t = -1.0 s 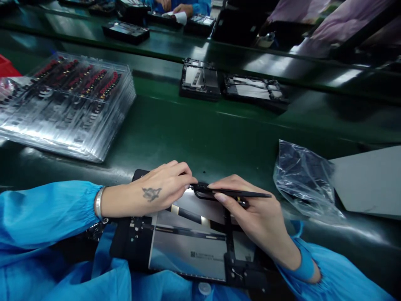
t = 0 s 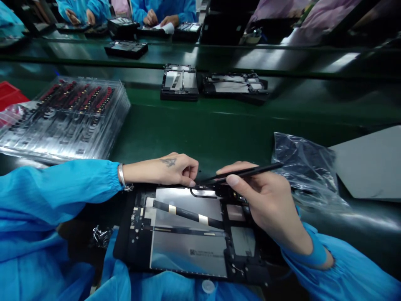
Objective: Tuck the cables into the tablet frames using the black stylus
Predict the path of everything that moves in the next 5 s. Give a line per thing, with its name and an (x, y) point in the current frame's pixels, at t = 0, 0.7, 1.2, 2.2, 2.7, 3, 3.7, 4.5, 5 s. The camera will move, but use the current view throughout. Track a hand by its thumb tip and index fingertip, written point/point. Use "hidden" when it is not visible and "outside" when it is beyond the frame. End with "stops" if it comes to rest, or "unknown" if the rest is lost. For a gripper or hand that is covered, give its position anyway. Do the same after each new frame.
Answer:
black tweezers (stylus): (241, 174) (227, 187) (263, 161) (263, 257) hidden hidden (306, 204) (305, 206) outside
black tablet frame with screen: (194, 232) (194, 234) (191, 222) (193, 195) hidden hidden (226, 185) (223, 190) (299, 172)
left hand: (198, 186)/(189, 182) (179, 187)/(191, 187) (189, 178)/(186, 180) (189, 151)/(190, 143) (188, 147)/(187, 160) (204, 185)/(184, 178) (181, 151)/(170, 169) (182, 151)/(171, 169) (193, 170)/(180, 168)
right hand: (224, 175)/(218, 175) (211, 187)/(202, 185) (248, 160)/(234, 160) (239, 260)/(220, 259) (354, 222)/(397, 236) outside/(375, 184) (263, 184)/(258, 159) (261, 190)/(256, 164) (325, 211)/(331, 189)

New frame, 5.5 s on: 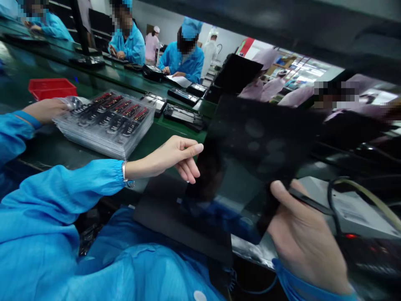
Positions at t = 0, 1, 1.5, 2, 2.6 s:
black tweezers (stylus): (308, 201) (270, 198) (269, 197) (238, 214) (200, 235)
black tablet frame with screen: (251, 167) (222, 181) (220, 181) (234, 203) (188, 214)
left hand: (212, 147)/(192, 159) (198, 157)/(190, 166) (195, 153)/(190, 166) (206, 147)/(203, 163) (157, 170)/(157, 167)
right hand: (272, 181)/(271, 178) (243, 180)/(241, 172) (244, 181)/(241, 174) unknown

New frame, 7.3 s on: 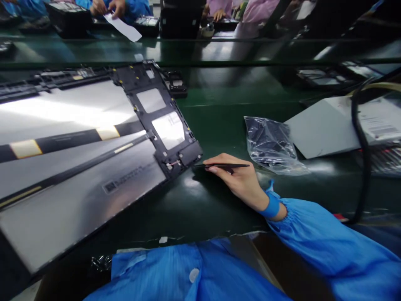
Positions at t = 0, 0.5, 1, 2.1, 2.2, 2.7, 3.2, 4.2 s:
black tweezers (stylus): (226, 166) outside outside outside outside outside outside (203, 159)
black tablet frame with screen: hidden hidden (285, 190) (285, 190) (285, 190) (213, 190) (179, 191) (182, 211)
right hand: (211, 166)/(206, 163) outside outside outside outside outside outside (190, 162)/(186, 164)

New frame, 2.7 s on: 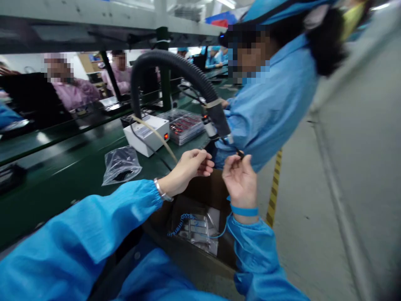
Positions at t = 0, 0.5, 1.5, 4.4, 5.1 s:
black tweezers (stylus): (237, 150) (94, 199) (37, 225) hidden outside
black tablet frame with screen: (60, 244) (59, 264) (29, 294) outside outside
left hand: (208, 152)/(213, 159) (5, 250)/(16, 243) (9, 274)/(28, 262) outside outside
right hand: (250, 151)/(242, 155) (95, 197)/(97, 197) (29, 235)/(34, 238) unknown

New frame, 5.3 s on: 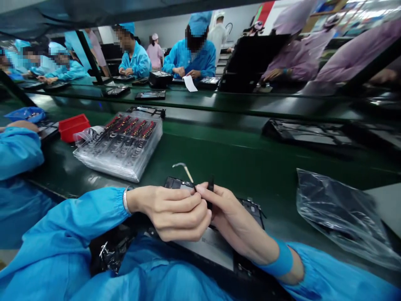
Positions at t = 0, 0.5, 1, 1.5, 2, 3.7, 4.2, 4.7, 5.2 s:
black tweezers (stylus): (211, 187) (219, 187) (209, 216) (199, 209) (207, 203) hidden hidden hidden (234, 180)
thin black flex cable: (191, 180) (198, 191) (194, 197) (183, 215) (185, 200) hidden hidden hidden (203, 184)
left hand: (199, 225)/(202, 214) (197, 201)/(195, 194) (187, 205)/(183, 210) (87, 242)/(84, 249) (185, 193)/(194, 196) (98, 208)/(101, 205) (94, 216)/(99, 212) (145, 207)/(144, 197) (204, 180)/(196, 183)
right hand: (197, 186)/(199, 196) (196, 189)/(194, 191) (200, 210)/(190, 212) (182, 221)/(188, 223) (185, 210)/(191, 212) unknown

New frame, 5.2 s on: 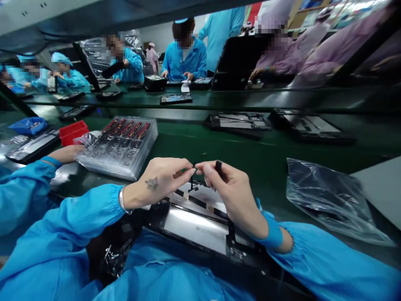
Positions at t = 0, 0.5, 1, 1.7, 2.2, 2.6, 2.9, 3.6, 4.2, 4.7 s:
black tweezers (stylus): (220, 170) (233, 185) (237, 199) (242, 197) (240, 195) (240, 195) (246, 193) (244, 199) (241, 200) (239, 199)
thin black flex cable: (193, 176) (202, 179) (211, 190) (214, 191) stops
left hand: (193, 171)/(186, 176) (186, 184)/(192, 180) (185, 183)/(187, 184) (193, 193)/(196, 191) (194, 193)/(199, 192) (194, 190)/(198, 192) (194, 193)/(200, 192) (193, 194)/(206, 189) (194, 190)/(206, 189) (201, 187)/(212, 190)
right hand: (204, 166)/(198, 172) (215, 183)/(215, 191) (230, 196)/(228, 204) (229, 194)/(233, 204) (228, 192)/(232, 203) (228, 192)/(233, 203) (228, 190)/(233, 199) (233, 195)/(234, 203) stops

